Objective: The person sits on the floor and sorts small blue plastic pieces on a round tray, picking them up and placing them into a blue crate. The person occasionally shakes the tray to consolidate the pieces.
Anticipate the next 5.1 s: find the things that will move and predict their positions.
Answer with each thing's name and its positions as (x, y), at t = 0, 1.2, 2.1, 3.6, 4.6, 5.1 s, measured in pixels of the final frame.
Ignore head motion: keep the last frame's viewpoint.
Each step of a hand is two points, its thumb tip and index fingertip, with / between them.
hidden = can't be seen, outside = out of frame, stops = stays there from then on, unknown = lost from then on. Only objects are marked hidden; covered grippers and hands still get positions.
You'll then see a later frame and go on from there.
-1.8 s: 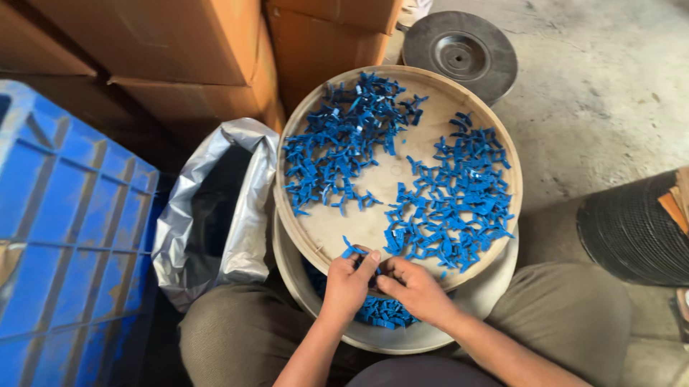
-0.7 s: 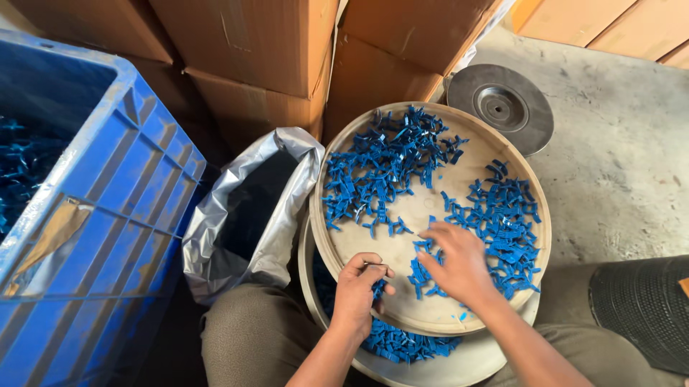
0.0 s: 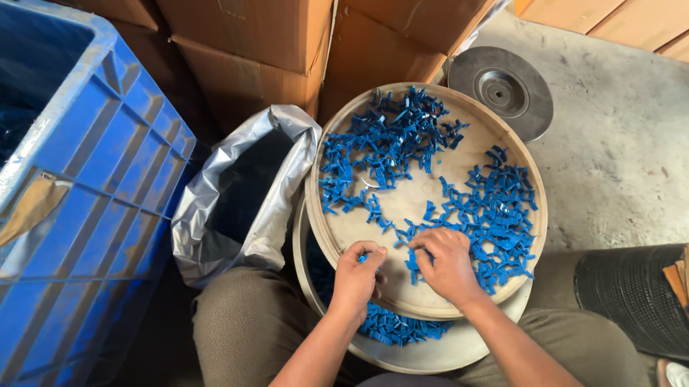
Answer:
handful of small blue plastic pieces: (364, 259) (358, 256) (392, 280) (339, 246) (369, 272) (348, 253)
left hand: (383, 250)/(383, 253) (374, 243)/(379, 245) (414, 280)/(407, 287) (355, 238)/(353, 235) (372, 245)/(376, 249) (363, 241)/(365, 250)
right hand: (418, 251)/(413, 244) (426, 272)/(426, 273) (413, 300)/(412, 291) (403, 249)/(412, 234) (424, 253)/(416, 234) (352, 219)/(371, 210)

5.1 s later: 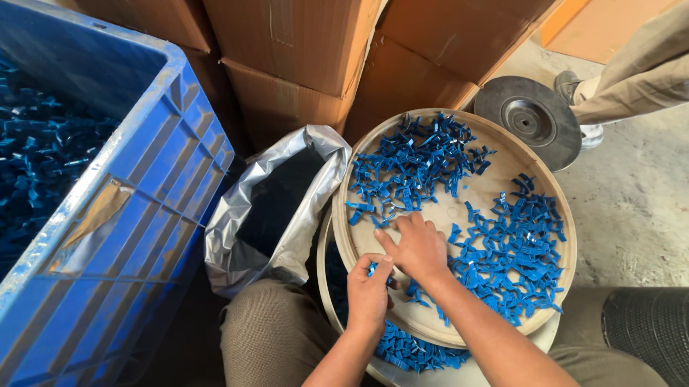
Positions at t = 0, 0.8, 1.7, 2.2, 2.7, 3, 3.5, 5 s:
handful of small blue plastic pieces: (372, 270) (369, 277) hidden hidden (280, 202) hidden hidden hidden
left hand: (388, 259)/(390, 268) (399, 231)/(397, 238) (468, 182)/(462, 188) (457, 222)/(452, 226) (284, 190)/(280, 189) (295, 195)/(271, 178) (340, 219)/(341, 198) (292, 209)/(262, 178)
right hand: (377, 237)/(395, 229) (372, 229)/(376, 221) unknown

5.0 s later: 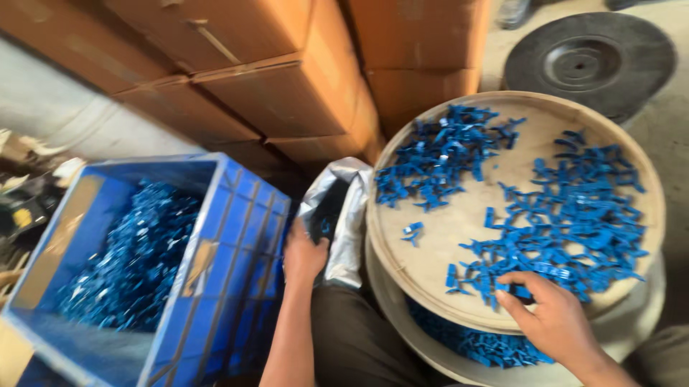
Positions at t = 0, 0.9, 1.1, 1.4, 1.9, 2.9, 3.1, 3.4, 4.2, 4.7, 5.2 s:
handful of small blue plastic pieces: hidden hidden hidden hidden hidden (407, 241) (415, 243) (425, 230) (426, 229) (432, 225) (443, 247)
left hand: (324, 232)/(297, 215) (516, 299)/(493, 247) (515, 285)/(502, 249) (474, 236)/(472, 230) (437, 215)/(425, 188) (427, 241)/(420, 240) (431, 240)/(422, 239) (435, 229)/(437, 221) (441, 228)/(442, 226) (435, 221)/(450, 211) (439, 228)/(449, 232)
right hand: (501, 293)/(505, 278) (517, 293)/(522, 265) (523, 295)/(527, 264) (487, 309)/(489, 281) (490, 313)/(489, 289) (495, 285)/(495, 268) (459, 254)/(459, 227) (448, 232)/(449, 218) (461, 233)/(461, 233) (455, 232)/(455, 228) (457, 243)/(462, 233)

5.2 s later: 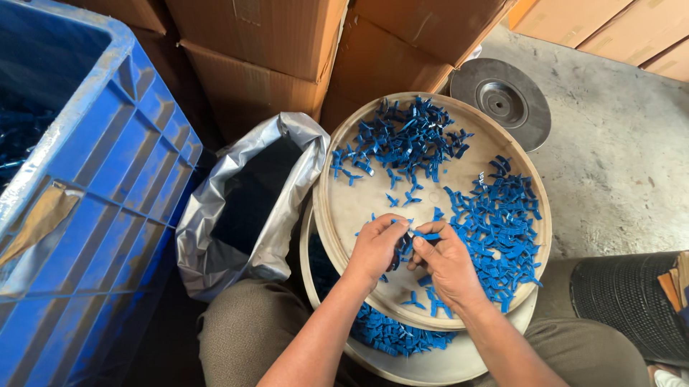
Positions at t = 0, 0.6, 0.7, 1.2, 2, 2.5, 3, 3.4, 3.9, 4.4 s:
handful of small blue plastic pieces: (403, 243) (373, 218) (375, 220) (366, 216) (388, 228) (378, 217) (381, 225) (398, 234) (378, 224) (363, 216)
left hand: (406, 223)/(409, 228) (378, 196)/(384, 206) (371, 195)/(381, 202) (386, 208)/(378, 212) (410, 224)/(397, 230) (394, 210)/(396, 211) (406, 219)/(397, 225) (421, 229)/(418, 244) (375, 200)/(377, 203) (374, 203)/(374, 203)
right hand: (417, 240)/(419, 231) (456, 247)/(458, 233) (459, 247)/(456, 229) (400, 256)/(405, 250) (416, 241)/(420, 232) (418, 258)/(417, 249) (411, 261)/(410, 249) (423, 247)/(421, 248) (406, 248)/(409, 238) (390, 235)/(393, 234)

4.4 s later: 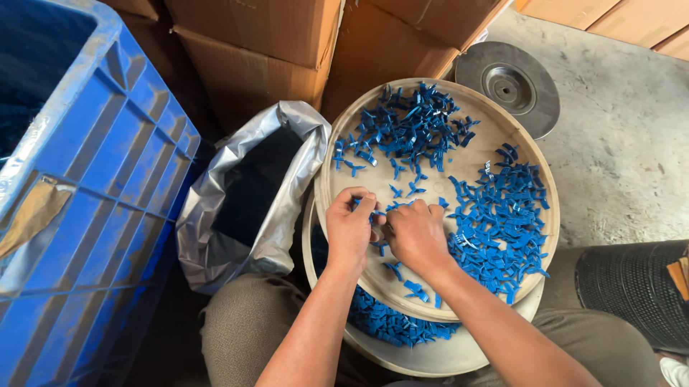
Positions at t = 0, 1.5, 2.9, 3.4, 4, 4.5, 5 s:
handful of small blue plastic pieces: (363, 207) (362, 206) (372, 209) (367, 210) (355, 211) (323, 200) (332, 200)
left hand: (374, 194)/(374, 195) (379, 197)/(378, 198) (368, 188)/(372, 195) (359, 181)/(370, 189) (347, 188)/(354, 190) (299, 173)/(318, 182) (321, 170)/(327, 172)
right hand: (390, 227)/(394, 226) (401, 216)/(398, 208) (412, 197)/(414, 192) (395, 197)/(399, 189) (368, 247)/(370, 234) (450, 240)/(456, 228) (449, 126)/(470, 111)

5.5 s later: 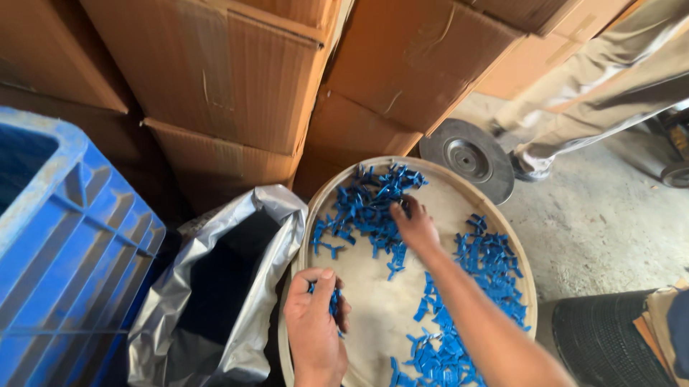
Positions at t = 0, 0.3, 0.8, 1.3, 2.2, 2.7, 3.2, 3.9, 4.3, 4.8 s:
handful of small blue plastic pieces: (328, 297) (321, 291) (323, 293) (330, 288) (325, 289) (353, 297) (344, 298) (347, 301) (353, 306) (346, 293)
left hand: (328, 272)/(329, 276) (325, 269)/(324, 273) (331, 271)/(329, 279) (350, 277)/(347, 280) (347, 273)/(346, 281) (374, 290)/(374, 295) (340, 278)/(345, 288) (339, 271)/(349, 283) (354, 285)/(356, 283) (355, 284)/(353, 285)
right hand: (392, 208)/(405, 195) (354, 324)/(364, 275) (390, 318)/(389, 297) (386, 309)/(386, 293) (376, 290)/(381, 280) (383, 308)/(377, 283) (386, 286)/(391, 273) (387, 293)/(379, 278) (395, 304)/(391, 291) (387, 306)/(393, 301)

